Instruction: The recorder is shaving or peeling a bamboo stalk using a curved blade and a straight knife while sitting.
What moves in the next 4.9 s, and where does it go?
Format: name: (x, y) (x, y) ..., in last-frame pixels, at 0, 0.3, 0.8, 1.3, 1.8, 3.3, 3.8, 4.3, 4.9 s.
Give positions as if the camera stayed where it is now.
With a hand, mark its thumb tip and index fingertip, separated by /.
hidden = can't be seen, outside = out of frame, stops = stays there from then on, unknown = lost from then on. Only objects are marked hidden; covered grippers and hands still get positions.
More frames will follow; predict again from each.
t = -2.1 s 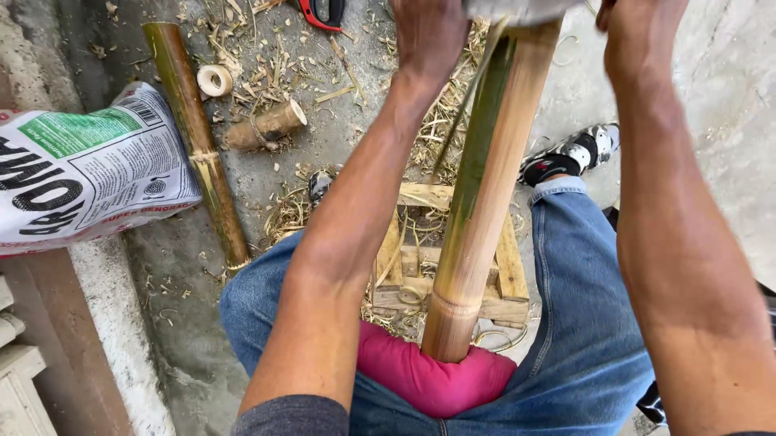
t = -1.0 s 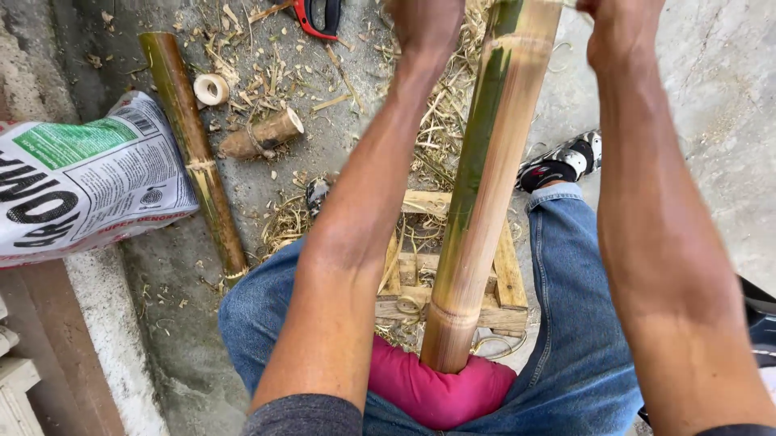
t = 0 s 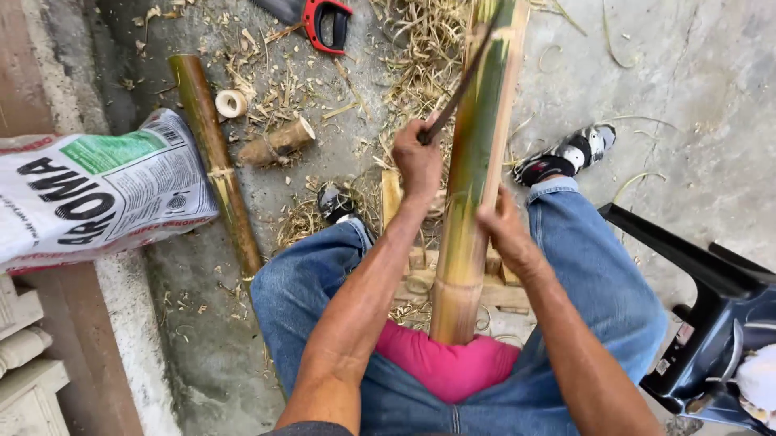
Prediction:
curved blade with dark handle: (461, 87) (474, 265) (485, 209) (500, 70) (501, 86) (496, 89) (503, 62) (503, 91) (485, 170)
left hand: (437, 125)/(435, 145) (428, 232)/(414, 238) (444, 174)/(430, 185) (454, 35)/(440, 52) (450, 46)/(441, 59) (449, 45)/(442, 62) (451, 20)/(448, 32) (456, 54)/(449, 68) (449, 128)/(437, 140)
right hand: (479, 219)/(485, 194) (552, 237)/(523, 256) (558, 174)/(537, 197) (587, 20)/(565, 55) (584, 32)/(562, 66) (573, 55)/(550, 81) (582, 14)/(562, 48) (577, 49)/(556, 81) (553, 145)/(532, 165)

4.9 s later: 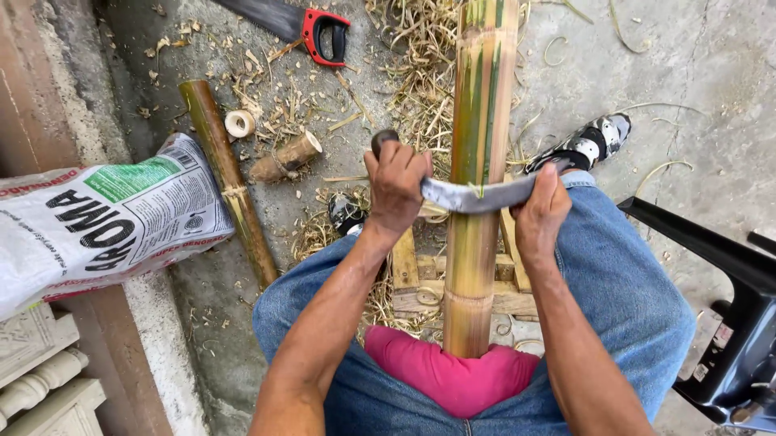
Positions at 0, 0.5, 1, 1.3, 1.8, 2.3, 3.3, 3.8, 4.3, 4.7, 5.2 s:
curved blade with dark handle: (479, 197) (485, 37) (479, 218) (477, 260) (484, 146) (497, 2) (490, 132) (501, 21) (483, 265) (492, 150) (504, 3)
left hand: (435, 156)/(422, 170) (434, 9)/(426, 27) (428, 179)/(425, 187) (434, 223)/(428, 223) (439, 103)/(430, 114) (416, 3)/(425, 7) (446, 85)/(433, 103) outside/(437, 0) (448, 223)/(438, 231) (454, 100)/(441, 116) outside
right hand: (553, 165)/(532, 187) outside/(551, 26) (550, 185)/(532, 209) (544, 236)/(522, 256) (563, 116)/(540, 141) outside/(560, 20) (572, 101)/(546, 125) outside/(563, 18) (546, 243)/(524, 260) (569, 124)/(545, 145) outside/(562, 11)

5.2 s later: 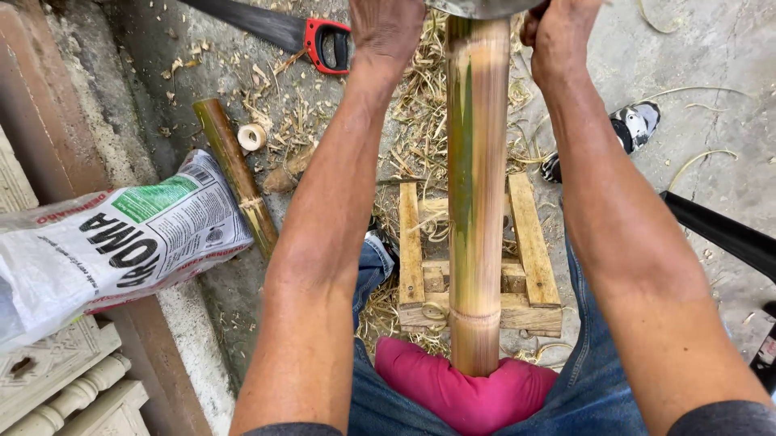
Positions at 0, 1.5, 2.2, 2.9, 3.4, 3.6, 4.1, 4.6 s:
curved blade with dark handle: (483, 6) (471, 160) (464, 238) (463, 53) (464, 266) (463, 190) (466, 77) (472, 97)
left hand: outside/(407, 10) (412, 134)/(408, 147) (410, 203)/(402, 218) (396, 50)/(396, 64) (410, 238)/(403, 250) (408, 167)/(401, 182) (401, 66)/(404, 79) (406, 80)/(405, 98)
right hand: outside/(547, 8) (549, 98)/(532, 133) (537, 196)/(525, 225) outside/(533, 25) (525, 221)/(516, 249) (530, 130)/(524, 165) outside/(529, 34) (540, 2)/(534, 49)

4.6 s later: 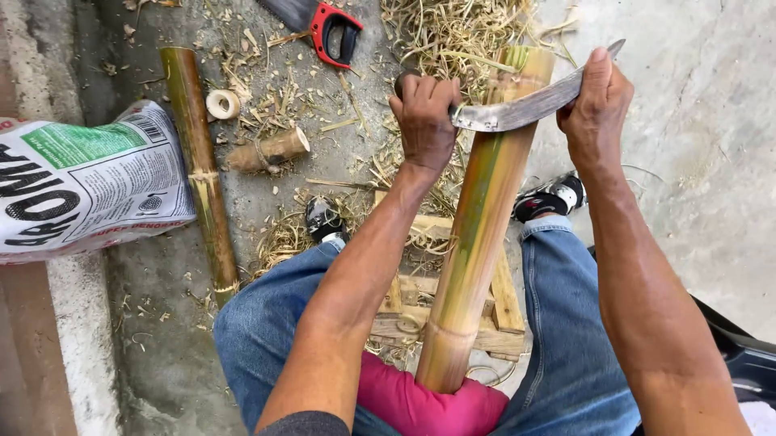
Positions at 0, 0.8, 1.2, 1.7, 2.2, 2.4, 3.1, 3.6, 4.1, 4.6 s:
thick partly peeled bamboo stalk: (481, 218) (481, 218) (481, 218) (481, 218) (481, 218) (481, 218) (496, 267) (494, 282) (514, 284) (509, 289)
curved blade with dark handle: (517, 113) (523, 90) (530, 84) (533, 85) (533, 64) (492, 34) (392, 347) (418, 329) (428, 357) (326, 373)
left hand: (459, 81)/(451, 97) (467, 66)/(458, 81) (467, 56)/(463, 72) (472, 49)/(466, 68) (474, 20)/(466, 38) (449, 56)/(446, 72) (414, 383)/(424, 386) (419, 377)/(420, 388) (400, 399)/(392, 398) (296, 420)/(286, 426)
right hand: (603, 47)/(580, 85) (617, 30)/(589, 69) (626, 29)/(600, 63) (634, 37)/(599, 74) (624, 21)/(595, 53) (623, 40)/(599, 62) (446, 323)/(510, 300) (468, 362)/(480, 315) (477, 366)/(528, 333) (473, 369)/(520, 341)

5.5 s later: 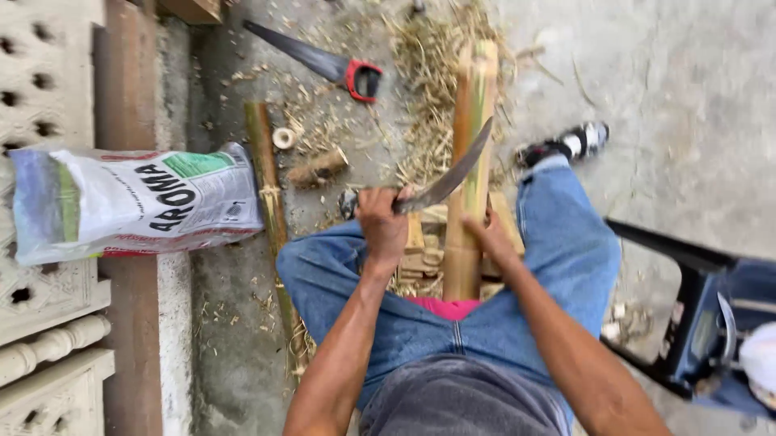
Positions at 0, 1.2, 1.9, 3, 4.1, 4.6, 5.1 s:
thick partly peeled bamboo stalk: (469, 176) (466, 146) stops
curved blade with dark handle: (446, 182) (463, 134) (460, 132) (467, 105) (469, 140) (471, 65) (467, 198)
left hand: (410, 188)/(397, 200) (432, 106)/(421, 118) (427, 110)/(422, 119) (440, 67)/(430, 78) (445, 104)/(434, 113) (442, 32)/(437, 42) (440, 159)/(433, 166)
right hand: (471, 213)/(489, 207) (518, 103)/(506, 129) (512, 96)/(501, 120) (523, 81)/(509, 103) (525, 122)/(510, 140) (525, 40)/(512, 63) (517, 174)/(503, 192)

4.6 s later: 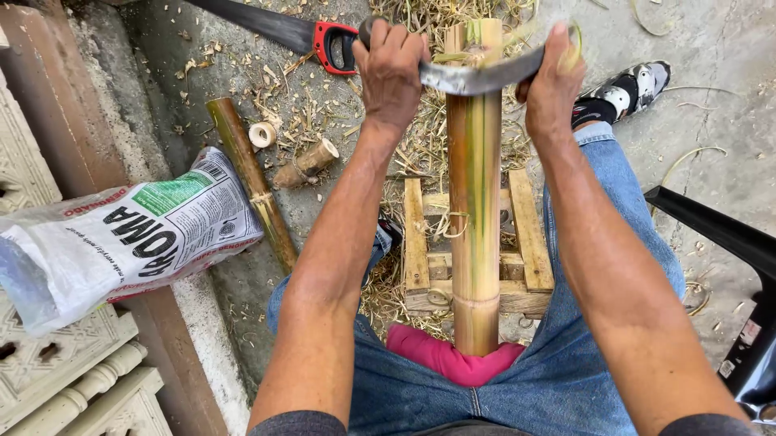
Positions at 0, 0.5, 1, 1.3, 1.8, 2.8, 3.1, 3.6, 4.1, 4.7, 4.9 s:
curved blade with dark handle: (475, 80) (479, 282) (478, 165) (474, 83) (484, 272) (482, 109) (490, 279) (487, 168) (483, 88) (471, 88) (479, 29)
left hand: (426, 39)/(420, 55) (440, 240)/(431, 250) (437, 124)/(426, 139) (429, 41)/(421, 58) (450, 241)/(442, 249) (431, 77)/(429, 86) (455, 241)/(444, 252) (446, 128)/(434, 140) (427, 66)/(422, 62) (414, 66)/(411, 82) (417, 20)/(418, 35)
right hand: (562, 28)/(540, 63) (548, 236)/(529, 257) (561, 125)/(535, 145) (560, 37)/(530, 65) (554, 234)/(536, 252) (569, 50)/(546, 77) (559, 237)/(538, 255) (570, 124)/(547, 146) (571, 1)/(547, 36) (556, 5)/(536, 41) outside

